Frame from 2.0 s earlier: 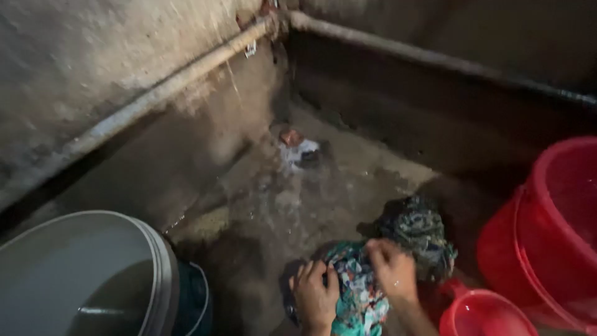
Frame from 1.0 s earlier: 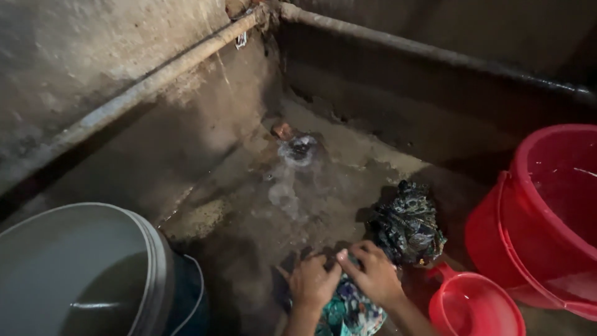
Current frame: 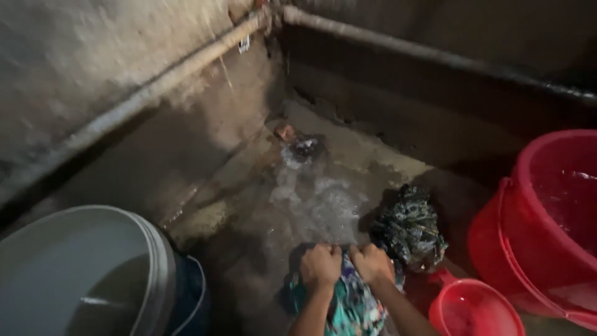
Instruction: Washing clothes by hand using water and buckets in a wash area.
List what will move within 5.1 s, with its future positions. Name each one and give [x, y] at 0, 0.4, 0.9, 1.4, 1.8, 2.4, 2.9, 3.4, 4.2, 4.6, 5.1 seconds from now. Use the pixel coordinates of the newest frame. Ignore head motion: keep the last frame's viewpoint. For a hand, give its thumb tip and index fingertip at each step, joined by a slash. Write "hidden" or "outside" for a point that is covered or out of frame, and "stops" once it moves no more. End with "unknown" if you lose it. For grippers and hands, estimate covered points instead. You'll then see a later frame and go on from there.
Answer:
red plastic mug: [476, 313] [476, 313] [471, 318] [440, 283] [390, 205] [386, 199] [467, 121] outside [553, 214] [550, 201] outside
left hand: [336, 245]/[330, 255] [336, 238]/[331, 261] [339, 257]/[331, 263] [341, 251]/[335, 257] [356, 223]/[358, 217] [369, 204]/[372, 205] [422, 134]/[415, 138] [562, 179]/[520, 152] [550, 198]/[536, 166] [550, 198]/[543, 175] [490, 206]/[494, 192]
right hand: [354, 250]/[361, 257] [363, 259]/[365, 257] [448, 264]/[437, 253] [450, 251]/[441, 227] [401, 215]/[409, 212] [417, 195]/[430, 185] [495, 114]/[525, 96] outside [540, 220]/[537, 196] [590, 211]/[595, 190] outside

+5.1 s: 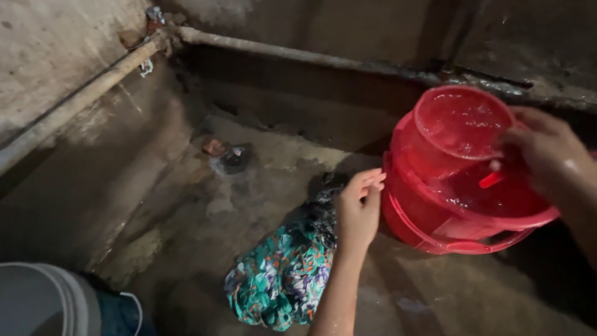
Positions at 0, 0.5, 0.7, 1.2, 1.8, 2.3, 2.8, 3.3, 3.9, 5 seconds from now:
teal floral garment: [280, 277] [280, 277] [280, 277] [284, 290] [285, 286] [286, 281] [295, 267] [304, 296] [299, 292] [301, 303]
red plastic mug: [461, 133] [329, 206] [310, 229] [320, 221] [307, 226] [315, 205] hidden hidden [439, 156] [305, 239]
left hand: [376, 183]/[378, 171] [289, 241]/[292, 235] [290, 256]/[284, 243] [294, 263]/[283, 251] [302, 304]/[282, 247] [297, 275]/[288, 257] [292, 239]/[280, 236] [328, 269]/[316, 258] [310, 267]/[306, 260] [292, 252]/[289, 243]
right hand: [501, 136]/[495, 114] [368, 193]/[358, 174] [341, 212]/[335, 186] [348, 195]/[346, 176] [335, 202]/[327, 177] [349, 187]/[349, 159] unknown

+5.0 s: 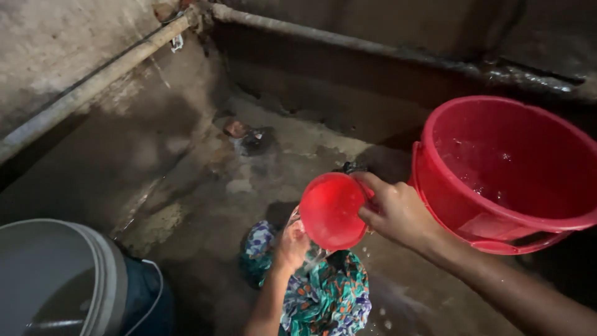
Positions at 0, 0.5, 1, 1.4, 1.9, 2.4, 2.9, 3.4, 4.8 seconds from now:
teal floral garment: [315, 285] [314, 280] [313, 278] [313, 278] [313, 278] [310, 273] [297, 259] [307, 279] [309, 260]
red plastic mug: [335, 211] [327, 201] [373, 220] [386, 238] [379, 244] [369, 242] stops
left hand: [308, 235]/[306, 226] [304, 265]/[294, 260] [300, 260]/[290, 251] [300, 260]/[290, 252] [301, 259]/[291, 251] [288, 248]/[267, 239] [254, 226]/[265, 227] [289, 228]/[278, 211] [311, 237]/[301, 222]
right hand: [364, 208]/[354, 174] [349, 208]/[337, 170] [408, 238]/[411, 227] [411, 232]/[410, 224] [390, 237]/[394, 209] [325, 270]/[304, 229] [306, 242]/[304, 215] [290, 220]/[300, 197] [306, 236]/[310, 219]

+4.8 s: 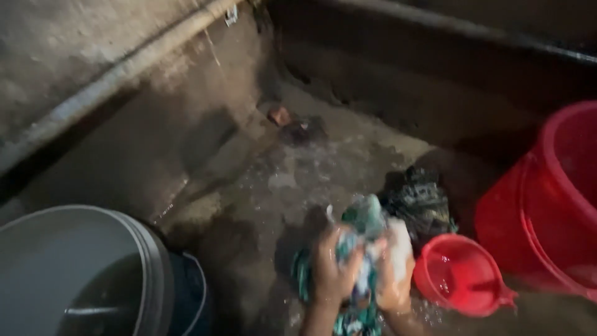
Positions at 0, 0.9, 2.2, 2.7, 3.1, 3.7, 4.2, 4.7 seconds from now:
teal floral garment: [354, 271] [351, 272] [353, 274] [350, 274] [357, 278] [355, 287] [348, 297] [354, 291]
left hand: [360, 247]/[349, 229] [330, 230]/[320, 228] [322, 235]/[311, 227] [326, 231]/[315, 233] [350, 247]/[343, 248] [335, 255]/[327, 245] [338, 270]/[326, 267] [331, 232]/[324, 237]
right hand: [352, 244]/[356, 226] [358, 233]/[366, 226] [355, 232]/[363, 211] [357, 224]/[364, 227] [367, 240]/[359, 230] [336, 256]/[338, 238] [346, 292]/[349, 277] [349, 233]/[348, 233]

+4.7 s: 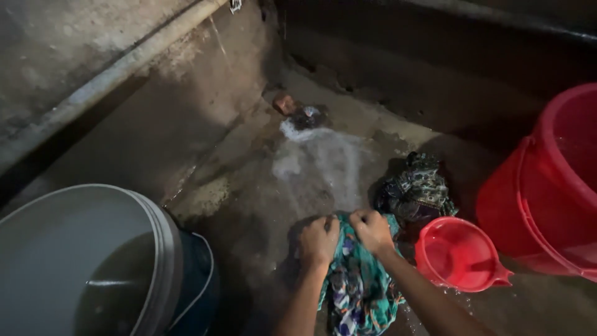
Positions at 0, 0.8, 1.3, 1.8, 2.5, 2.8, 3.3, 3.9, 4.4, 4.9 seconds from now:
teal floral garment: [356, 273] [351, 243] [356, 267] [354, 265] [355, 253] [355, 258] [356, 266] [354, 267] [359, 260] [368, 258]
left hand: [334, 215]/[328, 221] [315, 198]/[306, 186] [342, 231]/[335, 224] [343, 235]/[336, 238] [340, 199]/[335, 206] [332, 221]/[325, 217] [338, 212]/[332, 205] [346, 229]/[339, 235] [332, 219]/[331, 228] [343, 195]/[337, 203]
right hand: [352, 216]/[351, 217] [348, 193]/[351, 192] [350, 231]/[354, 221] [356, 240]/[357, 243] [360, 201]/[363, 210] [357, 212]/[358, 213] [346, 208]/[349, 208] [347, 248]/[352, 237] [342, 225]/[346, 229] [363, 208]/[363, 208]

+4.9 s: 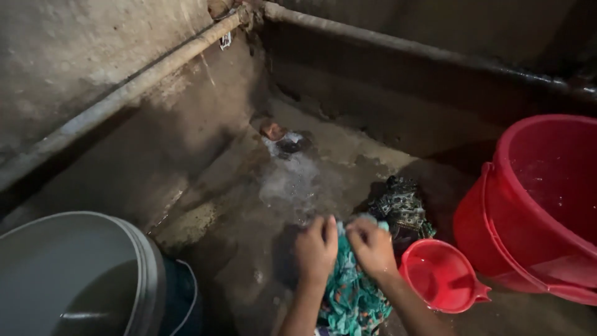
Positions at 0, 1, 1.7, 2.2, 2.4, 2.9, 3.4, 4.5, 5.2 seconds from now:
teal floral garment: [353, 282] [356, 303] [353, 288] stops
red plastic mug: [438, 276] [399, 237] [379, 200] [396, 150] [507, 114] [557, 198] [538, 227] [561, 168] [397, 205]
left hand: [330, 219]/[325, 226] [356, 245]/[351, 241] [375, 237]/[371, 221] [372, 177]/[373, 175] [455, 160]/[454, 160] [548, 213]/[518, 211] [541, 206]/[529, 194] [494, 235]/[497, 216] [358, 252]/[354, 247]
right hand: [351, 230]/[351, 230] [410, 211]/[397, 198] [387, 204]/[376, 185] [404, 194]/[442, 157] [520, 160]/[560, 129] [576, 182]/[591, 177] [517, 204]/[513, 190] outside [436, 191]/[432, 164]

